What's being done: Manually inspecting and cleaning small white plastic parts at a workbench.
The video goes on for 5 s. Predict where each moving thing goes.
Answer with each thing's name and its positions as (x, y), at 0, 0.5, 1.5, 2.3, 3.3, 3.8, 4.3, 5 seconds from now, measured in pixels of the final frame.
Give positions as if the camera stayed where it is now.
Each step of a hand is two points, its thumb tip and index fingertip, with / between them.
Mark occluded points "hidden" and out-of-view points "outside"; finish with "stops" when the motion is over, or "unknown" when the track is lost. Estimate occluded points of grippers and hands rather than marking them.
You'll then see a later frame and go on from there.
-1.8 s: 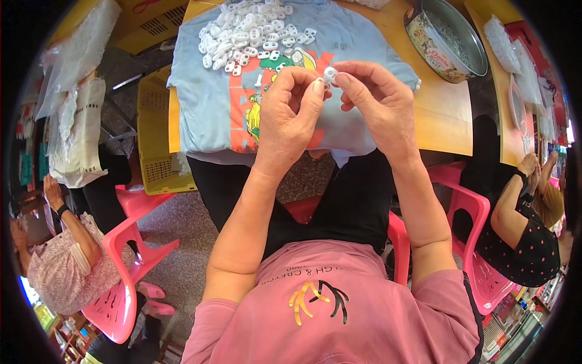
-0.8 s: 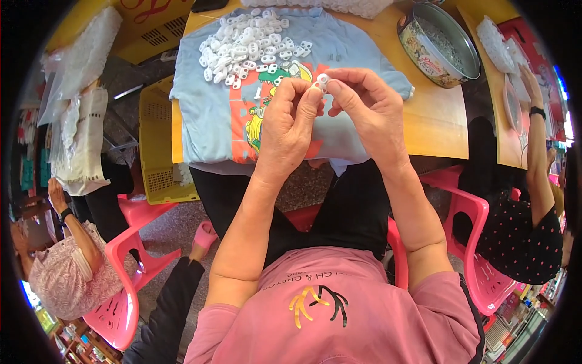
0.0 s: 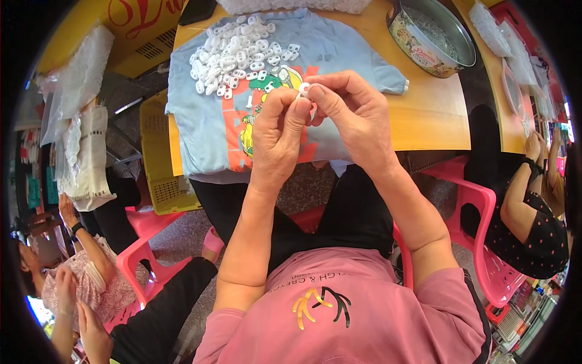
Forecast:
white plastic cord-lock shell: (306, 88) (313, 86) (301, 102) (294, 118) (255, 58) (120, 158) hidden hidden
white plastic cord-lock insert: (302, 96) (314, 97) (298, 114) (293, 124) hidden hidden hidden hidden
left hand: (303, 101)/(307, 106) (308, 101)/(313, 102) (293, 119)/(289, 77) (288, 130)/(309, 93) (306, 98)/(307, 70) (322, 100)/(322, 73) (318, 108)/(326, 102) (314, 109)/(325, 103)
right hand: (314, 91)/(307, 84) (323, 85)/(316, 78) (317, 102)/(300, 92) (310, 119)/(294, 106) (264, 50)/(254, 40) (121, 105)/(119, 99) (243, 84)/(238, 77) (256, 75)/(252, 73)

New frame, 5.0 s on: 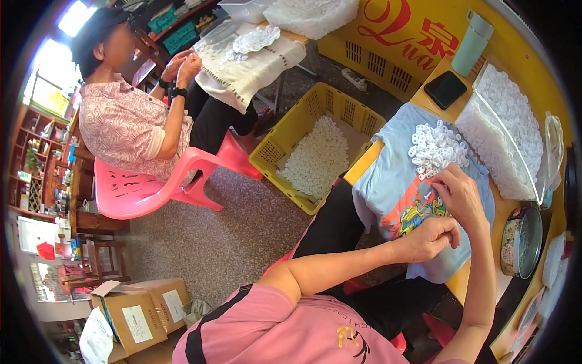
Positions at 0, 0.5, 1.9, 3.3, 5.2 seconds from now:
white plastic cord-lock insert: hidden hidden (459, 206) (452, 233) hidden
left hand: (447, 238)/(454, 241) (448, 237)/(456, 239) (450, 225)/(450, 215) (449, 235)/(455, 221) unknown
right hand: (439, 185)/(439, 181) (443, 182)/(444, 180) (465, 209)/(460, 210) (456, 240)/(453, 235) (466, 222)/(471, 218)

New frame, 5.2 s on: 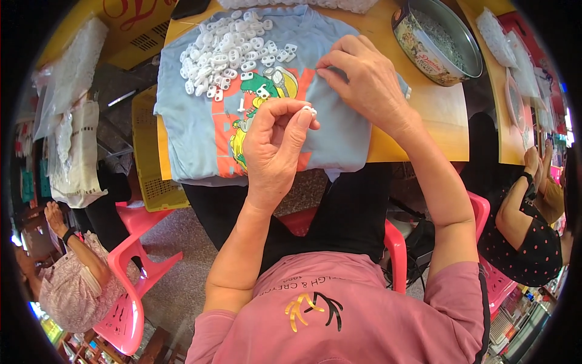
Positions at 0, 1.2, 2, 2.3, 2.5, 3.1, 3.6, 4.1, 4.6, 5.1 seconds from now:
tiny metal spring: hidden (321, 92) (314, 100) (313, 100) (312, 101) (310, 99) (309, 97) (309, 101) (311, 104) (312, 109)
right hand: (328, 71)/(329, 63) (328, 91)/(324, 93) (321, 90)/(315, 99) (319, 93)/(316, 100) (316, 96)/(315, 99) (309, 100)/(313, 101) (314, 98)/(312, 96) (313, 110)/(311, 105) (322, 104)/(326, 99) (321, 107)/(326, 105)

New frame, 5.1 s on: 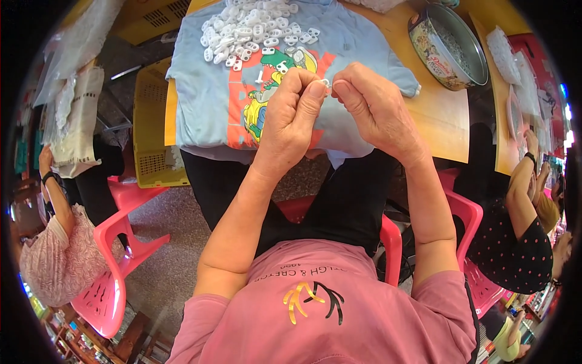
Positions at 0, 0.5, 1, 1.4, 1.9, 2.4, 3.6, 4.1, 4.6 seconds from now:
white plastic cord-lock insert: (325, 83) (324, 85) (320, 79) (326, 84) (327, 85) (324, 88) (311, 82) (309, 82) (314, 86)
left hand: (320, 85)/(321, 93) (321, 89)/(319, 93) (318, 82)/(317, 90) (323, 87)/(322, 92) (322, 88)/(321, 93) (320, 89)/(319, 96) (304, 82)/(309, 83) (300, 82)/(308, 82) (309, 86)/(314, 86)
right hand: (339, 86)/(344, 86) (333, 88)/(340, 89) (338, 81)/(338, 88) (336, 86)/(342, 90) (334, 89)/(339, 95) (286, 41)/(282, 36) (346, 66)/(339, 62) (347, 72)/(339, 70) (353, 69)/(335, 61)

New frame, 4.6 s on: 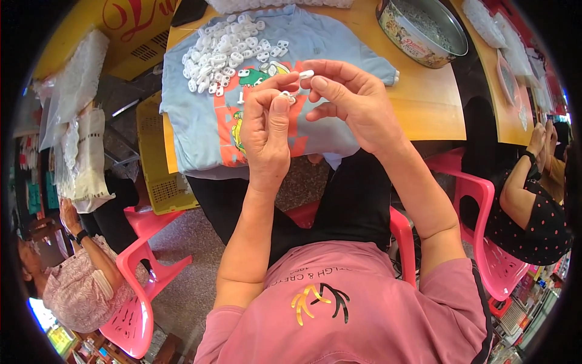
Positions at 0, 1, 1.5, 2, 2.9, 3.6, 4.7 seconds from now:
white plastic cord-lock insert: (288, 97) (291, 91) (288, 89) (283, 87) (269, 89) (271, 102) (268, 102)
white plastic cord-lock shell: (306, 75) (304, 84) (300, 80) (288, 82) (268, 77) (271, 92) (267, 95)
left hand: (284, 98)/(289, 97) (285, 93)/(290, 91) (283, 91)/(289, 90) (280, 90)/(285, 91) (271, 94)/(279, 99) (265, 105)/(263, 76) (271, 108)/(280, 71)
right hand: (320, 73)/(305, 69) (314, 82)/(303, 72) (308, 80)/(299, 67) (297, 83)/(291, 69) (282, 83)/(272, 72) (280, 87)/(268, 84) (278, 93)/(267, 86)

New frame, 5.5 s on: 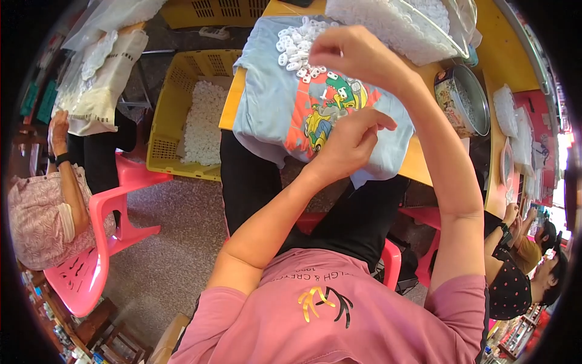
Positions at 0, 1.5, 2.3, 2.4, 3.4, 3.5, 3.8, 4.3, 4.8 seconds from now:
white plastic cord-lock insert: hidden (375, 111) (384, 132) (385, 133) (374, 111) stops
left hand: (372, 128)/(388, 125) (369, 114)/(369, 106) (379, 133)/(382, 128) (380, 134)/(382, 130) (371, 109)/(370, 107) (370, 109)/(370, 107) (372, 110)/(371, 108) stops
right hand: (315, 56)/(312, 51) (381, 117)/(386, 109) (413, 93)/(414, 88) (407, 97)/(408, 93) (395, 112)/(390, 106) (394, 112)/(389, 106) (391, 109)/(382, 107) (387, 108)/(378, 110) (386, 108)/(379, 108)

